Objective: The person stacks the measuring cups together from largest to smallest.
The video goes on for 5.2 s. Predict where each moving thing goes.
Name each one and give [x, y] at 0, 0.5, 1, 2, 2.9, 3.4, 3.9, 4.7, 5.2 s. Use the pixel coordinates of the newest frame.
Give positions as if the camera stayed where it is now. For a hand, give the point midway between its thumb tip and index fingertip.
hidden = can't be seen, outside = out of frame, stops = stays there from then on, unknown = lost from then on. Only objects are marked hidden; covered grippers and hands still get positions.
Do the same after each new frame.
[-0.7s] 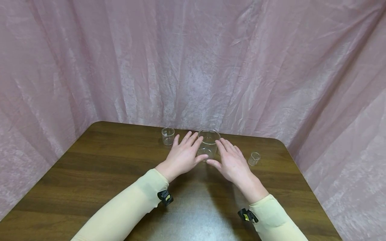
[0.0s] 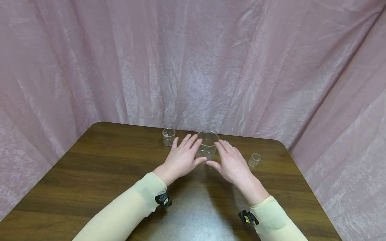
large glass beaker: [207, 146] [205, 148] [202, 152] [198, 157] [195, 161] [193, 162] [192, 164] stops
left hand: [202, 149] [200, 151] [197, 155] [193, 163] [191, 167] [188, 170] [187, 172] stops
right hand: [210, 152] [209, 154] [208, 158] [204, 164] [202, 167] [201, 170] [200, 171] [199, 173] [199, 169]

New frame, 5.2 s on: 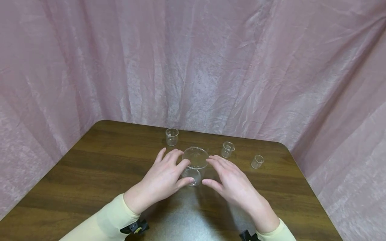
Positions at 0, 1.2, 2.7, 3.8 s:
left hand: [189, 173] [189, 174] [184, 164] [183, 151]
right hand: [203, 169] [198, 161] stops

